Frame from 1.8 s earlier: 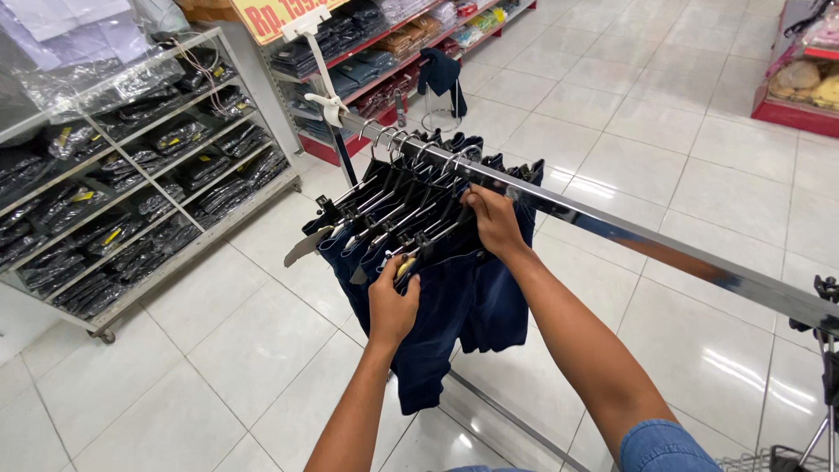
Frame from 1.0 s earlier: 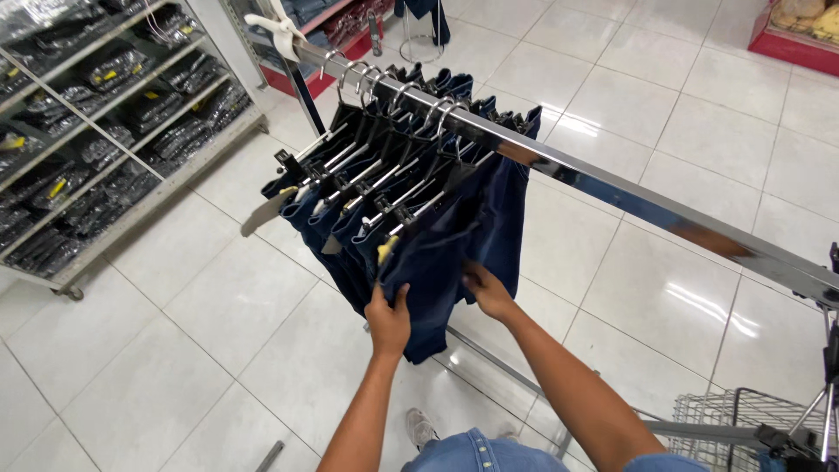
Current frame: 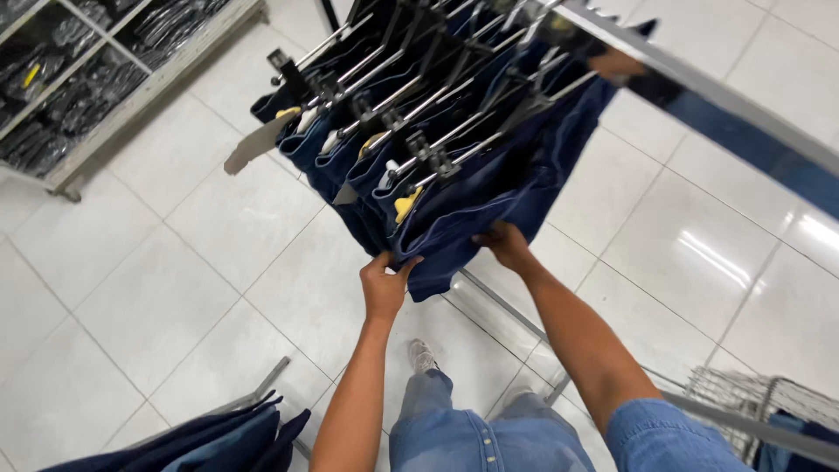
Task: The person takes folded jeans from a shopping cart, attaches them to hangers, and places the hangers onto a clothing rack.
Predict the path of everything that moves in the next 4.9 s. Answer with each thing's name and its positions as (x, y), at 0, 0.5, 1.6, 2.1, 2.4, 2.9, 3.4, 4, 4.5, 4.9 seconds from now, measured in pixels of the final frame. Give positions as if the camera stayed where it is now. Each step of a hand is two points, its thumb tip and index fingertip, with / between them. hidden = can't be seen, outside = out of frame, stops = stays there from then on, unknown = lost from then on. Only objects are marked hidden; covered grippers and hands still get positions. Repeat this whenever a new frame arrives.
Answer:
dark navy jeans with clip hanger: (488, 197) (484, 194) (446, 192) (442, 196) (442, 197) (447, 197) (449, 200) (444, 204) stops
left hand: (417, 258)/(407, 259) (432, 254)/(418, 258) (439, 290)/(435, 297) (438, 291)/(434, 299) (436, 291)/(433, 298) (441, 296)/(437, 302) (437, 295)/(436, 299) (426, 292)/(429, 293) (427, 294)/(423, 296) (436, 315)/(431, 315)
right hand: (474, 235)/(481, 226) (479, 230)/(486, 221) (504, 325)/(495, 330) unknown

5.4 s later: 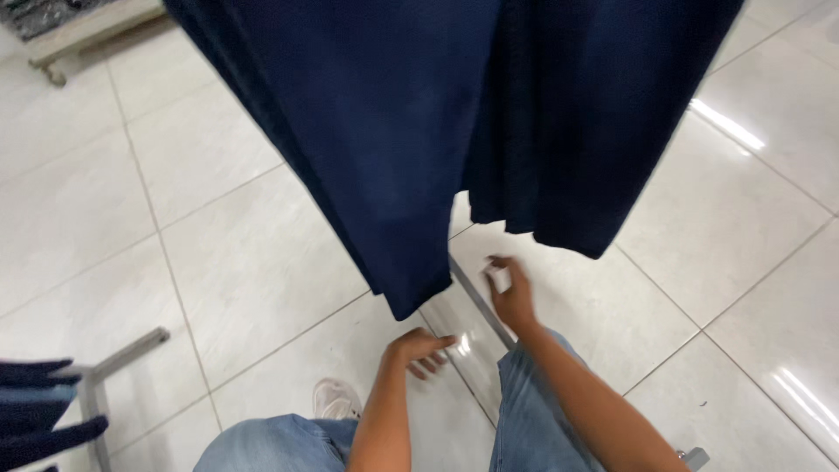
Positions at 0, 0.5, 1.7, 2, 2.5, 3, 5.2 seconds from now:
dark navy jeans with clip hanger: (459, 85) outside outside outside outside outside outside
left hand: (456, 331)/(442, 345) (570, 84)/(523, 56) outside outside outside (507, 171)/(501, 167) outside
right hand: (488, 269)/(500, 256) (647, 114)/(657, 93) outside outside outside (560, 163)/(560, 146) (471, 312)/(494, 304)

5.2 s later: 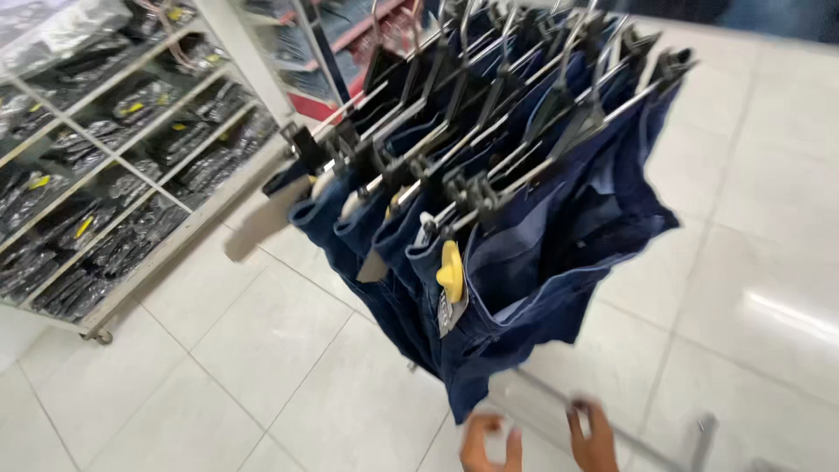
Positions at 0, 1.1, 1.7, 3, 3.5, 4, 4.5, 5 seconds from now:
dark navy jeans with clip hanger: (531, 295) (541, 273) (532, 276) (525, 292) (520, 293) (516, 269) stops
left hand: (515, 418)/(493, 410) (492, 266)/(463, 215) (485, 248)/(479, 237) (490, 235)/(480, 238) (487, 244)/(472, 227) (439, 368)/(403, 342) outside outside
right hand: (568, 411)/(576, 402) (497, 238)/(511, 241) (503, 225)/(518, 217) (474, 202)/(465, 189) (480, 207)/(457, 173) (559, 324)/(561, 306) outside outside

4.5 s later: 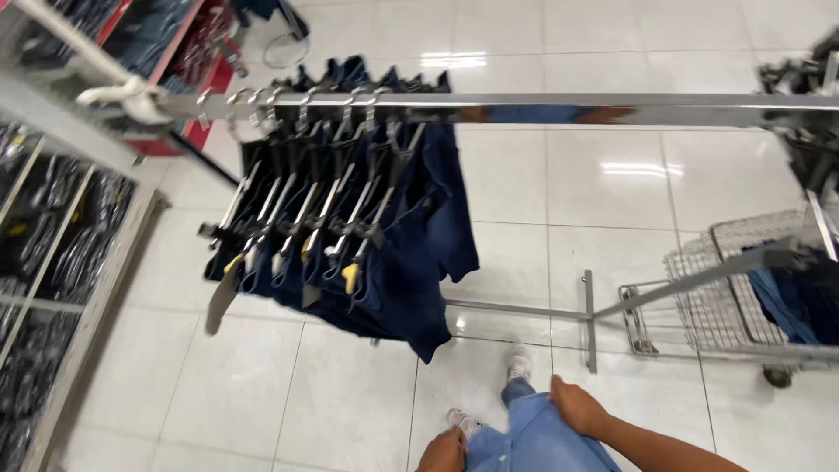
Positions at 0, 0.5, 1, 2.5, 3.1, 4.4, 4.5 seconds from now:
left hand: (463, 434)/(466, 434) (512, 438)/(510, 431) (673, 428)/(678, 422) outside outside outside outside
right hand: (556, 401)/(555, 399) (588, 446)/(595, 438) outside outside outside outside outside

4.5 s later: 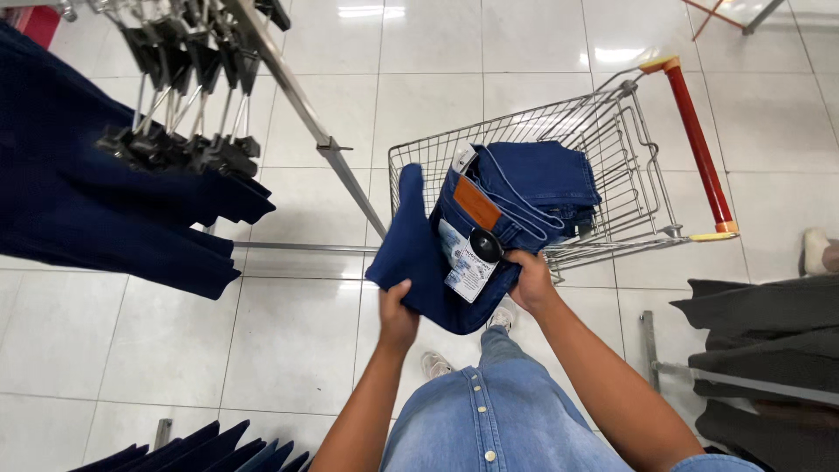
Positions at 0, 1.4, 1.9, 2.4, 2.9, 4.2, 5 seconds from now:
blue jeans with brown leather patch: (459, 246) (422, 299) (419, 306) (411, 307) (398, 307) (432, 289) (450, 311)
left hand: (410, 282)/(407, 257) (398, 309)/(349, 269) (408, 328)/(376, 298) (386, 323)/(362, 315) (400, 315)/(347, 300) (363, 291)/(375, 297) (380, 318)/(391, 317)
right hand: (501, 254)/(506, 241) (453, 292)/(453, 275) (453, 281)/(456, 247) (441, 278)/(438, 264) (419, 288)/(426, 275) (492, 278)/(488, 260) (450, 301)/(453, 290)

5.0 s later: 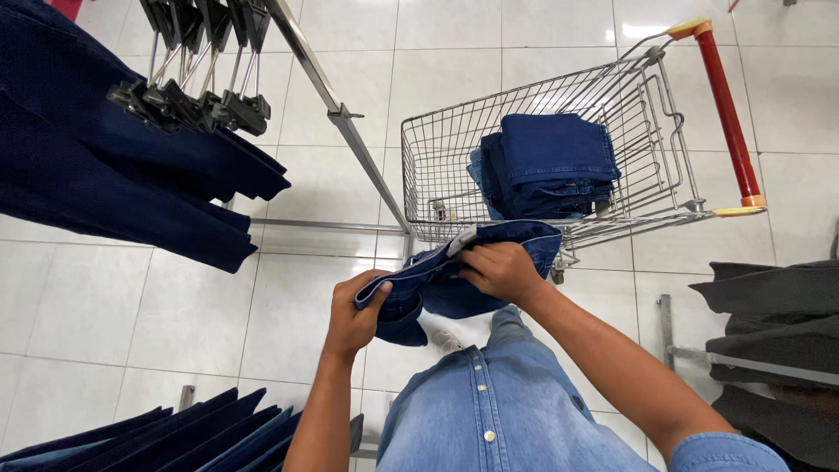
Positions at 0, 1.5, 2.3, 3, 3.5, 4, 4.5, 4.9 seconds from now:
blue jeans with brown leather patch: (452, 269) (465, 275) (456, 283) (461, 283) (464, 281) (466, 282) (463, 280) (453, 291)
left hand: (385, 279)/(397, 279) (443, 282)/(446, 284) (434, 297)/(436, 291) (444, 285)/(452, 288) (449, 283)/(455, 283) (458, 286)/(460, 285) (453, 287)/(459, 278) (446, 295)/(451, 289)
right hand: (457, 268)/(460, 257) (476, 288)/(478, 280) (463, 295)/(468, 291) (470, 291)/(471, 287) (470, 290)/(471, 286) (479, 294)/(474, 291) (469, 287)/(468, 284) (463, 319)/(465, 283)

